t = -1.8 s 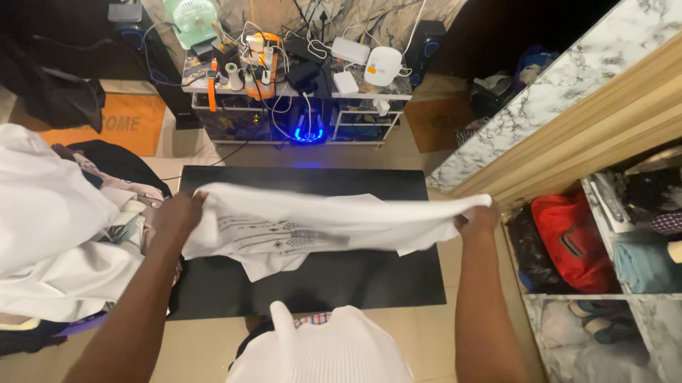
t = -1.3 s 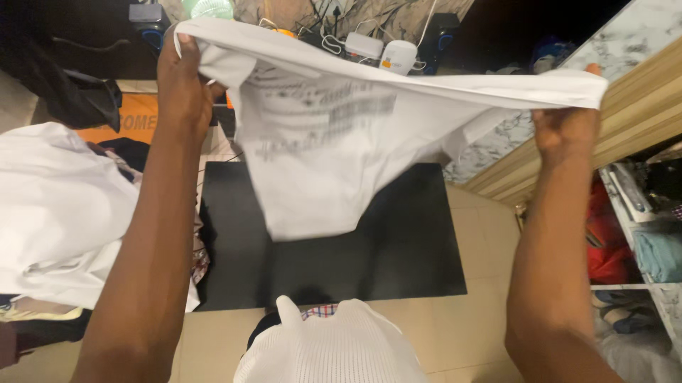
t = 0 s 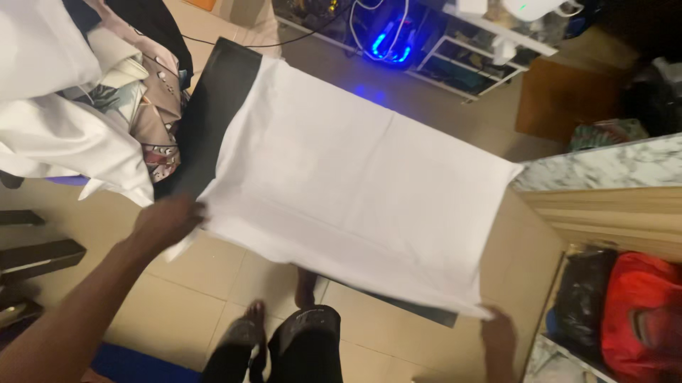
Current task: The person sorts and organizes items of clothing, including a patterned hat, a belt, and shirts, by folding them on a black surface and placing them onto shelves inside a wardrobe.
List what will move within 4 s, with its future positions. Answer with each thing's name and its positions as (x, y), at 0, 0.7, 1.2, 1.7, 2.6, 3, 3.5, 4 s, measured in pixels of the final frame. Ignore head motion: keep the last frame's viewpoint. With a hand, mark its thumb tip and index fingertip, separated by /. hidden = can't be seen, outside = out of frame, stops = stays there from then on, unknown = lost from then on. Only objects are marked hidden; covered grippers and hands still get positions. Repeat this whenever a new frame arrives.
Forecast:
white shirt with black pattern: (357, 186) (354, 156) (349, 165) (352, 170) (354, 163) (348, 161) (337, 164) (342, 170)
left hand: (205, 216)/(203, 205) (240, 175)/(226, 141) (214, 178)/(213, 171) (205, 186)/(207, 175) (238, 151)/(237, 127) (234, 123)/(241, 110) (229, 163)/(232, 158) (228, 167)/(231, 160)
right hand: (480, 312)/(479, 299) (451, 246)/(459, 231) (446, 248)/(446, 247) (411, 255)/(416, 250) (370, 188)/(380, 172) (321, 163)/(324, 148) (326, 179)/(325, 175) (327, 190)/(327, 179)

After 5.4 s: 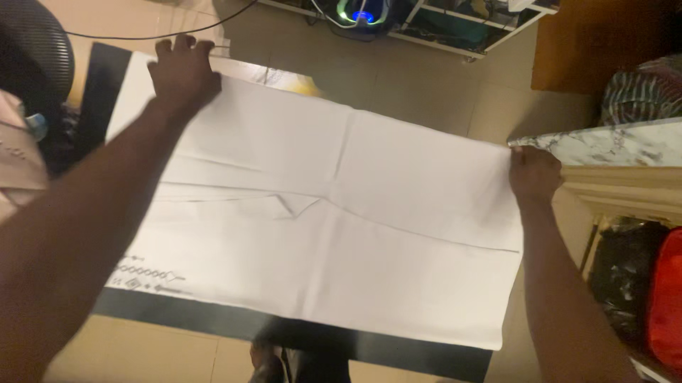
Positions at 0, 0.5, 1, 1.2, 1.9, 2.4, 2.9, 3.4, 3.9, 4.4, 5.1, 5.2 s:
white shirt with black pattern: (320, 202) (323, 217) (316, 244) (317, 243) (306, 254) (293, 251) (284, 256) (285, 259) (286, 252) (291, 259) (315, 263) (314, 260)
left hand: (214, 81)/(208, 44) (234, 87)/(230, 88) (192, 206)/(189, 156) (202, 202)/(225, 175) (143, 287)/(129, 264) (141, 266)/(133, 258) (94, 321)/(81, 285) (76, 262)/(89, 255) (124, 209)/(138, 182) (126, 203)/(127, 193) (204, 262)/(217, 244) (215, 265)/(224, 251)
right hand: (518, 153)/(524, 151) (504, 159)/(505, 156) (472, 284)/(473, 257) (488, 279)/(478, 254) (474, 321)/(498, 315) (284, 284)/(281, 262) (275, 295)/(272, 278) (271, 282)/(279, 269) (281, 256)/(286, 228) (273, 251)/(274, 248) (461, 321)/(468, 300) (482, 333)/(494, 314)

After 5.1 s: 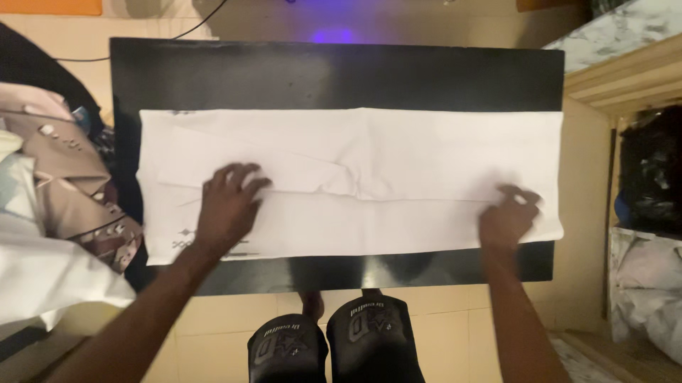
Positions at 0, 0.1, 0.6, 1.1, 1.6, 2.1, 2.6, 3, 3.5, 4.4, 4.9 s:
white shirt with black pattern: (352, 183) (349, 180) (349, 180) (342, 187) (342, 183) (333, 182) (336, 176) (335, 171) (366, 189) stops
plain white trousers: (48, 279) (48, 279) (48, 279) (48, 279) (48, 279) (48, 279) (48, 279) (48, 279) (48, 279) outside outside
left hand: (254, 198)/(262, 180) (264, 199)/(269, 185) (257, 213)/(259, 202) (250, 209)/(249, 200) (272, 181)/(266, 158) (316, 168)/(315, 147) (325, 165)/(324, 143) (328, 160)/(328, 145) (331, 155)/(327, 139) outside outside
right hand: (491, 210)/(494, 189) (511, 215)/(519, 196) (535, 210)/(538, 206) (530, 218)/(531, 213) (509, 210)/(521, 195) (536, 108)/(539, 105) (539, 89)/(540, 89) (535, 108)/(539, 101) (513, 126)/(525, 101) outside outside

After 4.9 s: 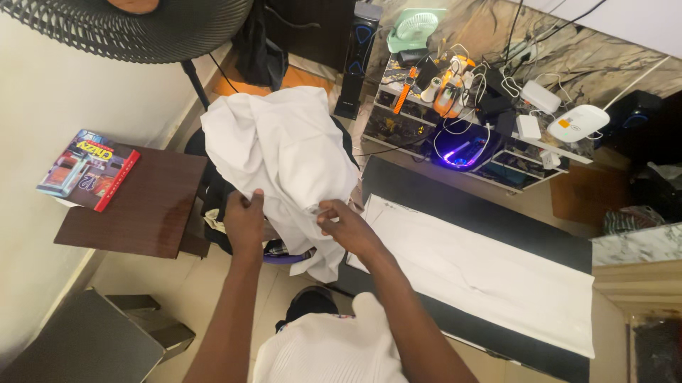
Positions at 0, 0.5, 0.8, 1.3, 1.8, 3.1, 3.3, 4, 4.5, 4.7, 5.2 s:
plain white trousers: (282, 154) (299, 155) (308, 148) (395, 160) (405, 207) (482, 249) (471, 253) (516, 257) (518, 255) (517, 259) (535, 267)
grey-green button shirt: hidden (245, 180) (252, 171) (342, 184) (359, 209) (329, 175) stops
left hand: (264, 192)/(248, 194) (341, 214)/(328, 208) (333, 193)/(322, 183) (304, 187)/(296, 177) (324, 179)/(332, 166) (516, 229)/(517, 226) (550, 242)/(542, 231) (568, 282)/(570, 256) (561, 271)/(574, 247) (556, 255)/(564, 241) (606, 248)/(626, 232)
right hand: (320, 223)/(321, 208) (318, 220)/(322, 200) (350, 200)/(349, 192) (431, 168)/(420, 158) (432, 187)/(427, 164) (564, 262)/(546, 248) (550, 274)/(535, 263) (631, 268)/(615, 246) (605, 282)/(595, 257) (597, 292)/(609, 268) (647, 278)/(650, 258)

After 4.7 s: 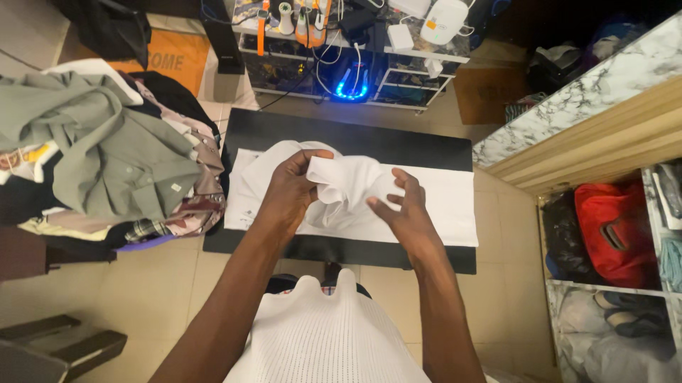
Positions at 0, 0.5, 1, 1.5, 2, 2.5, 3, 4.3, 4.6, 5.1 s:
plain white trousers: (336, 186) (334, 190) (340, 145) (345, 136) (345, 146) (344, 149) (347, 166) (347, 180) (355, 185) (345, 194)
left hand: (326, 175)/(331, 158) (352, 155)/(371, 133) (325, 113)/(322, 92) (275, 171)/(263, 156) (320, 203)/(318, 187) (315, 177)/(303, 169) (317, 172)/(312, 164) (345, 131)/(345, 131) (357, 145)/(358, 140) (350, 150)/(341, 144)
right hand: (365, 201)/(390, 172) (389, 174)/(386, 154) (471, 84)/(432, 50) (462, 40)/(455, 11) (409, 60)/(408, 45) (390, 78)/(392, 58) (400, 115)/(402, 99) (389, 142)/(386, 133) (375, 129)/(374, 121) (360, 153)/(363, 120)

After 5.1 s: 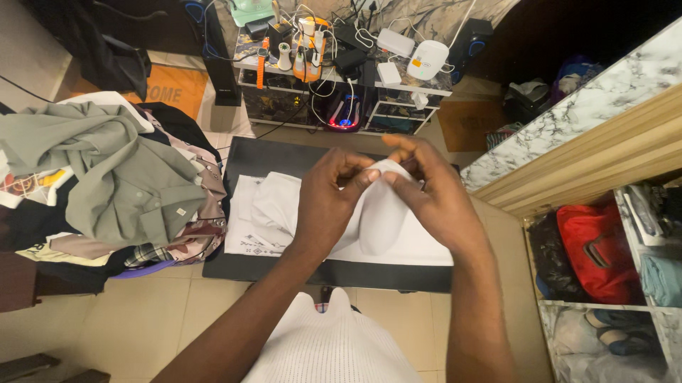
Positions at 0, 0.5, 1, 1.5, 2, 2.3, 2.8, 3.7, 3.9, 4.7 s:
plain white trousers: (373, 213) (414, 216) (444, 218) (404, 207) (389, 213) (375, 222) (383, 228) (389, 144) (392, 153) (465, 185)
left hand: (376, 173)/(366, 168) (405, 197)/(400, 188) (400, 214)/(397, 206) (345, 239)/(350, 240) (323, 232)/(319, 229) (302, 234)/(316, 235) (314, 234)/(322, 234) (192, 117)/(193, 117) (256, 176)/(256, 181) (265, 159)/(269, 156)
right hand: (387, 175)/(389, 146) (461, 161)/(466, 151) (537, 165)/(540, 153) (560, 156)/(564, 147) (547, 182)/(551, 172) (510, 196)/(508, 183) (530, 199)/(522, 192) (668, 153)/(674, 144) outside outside

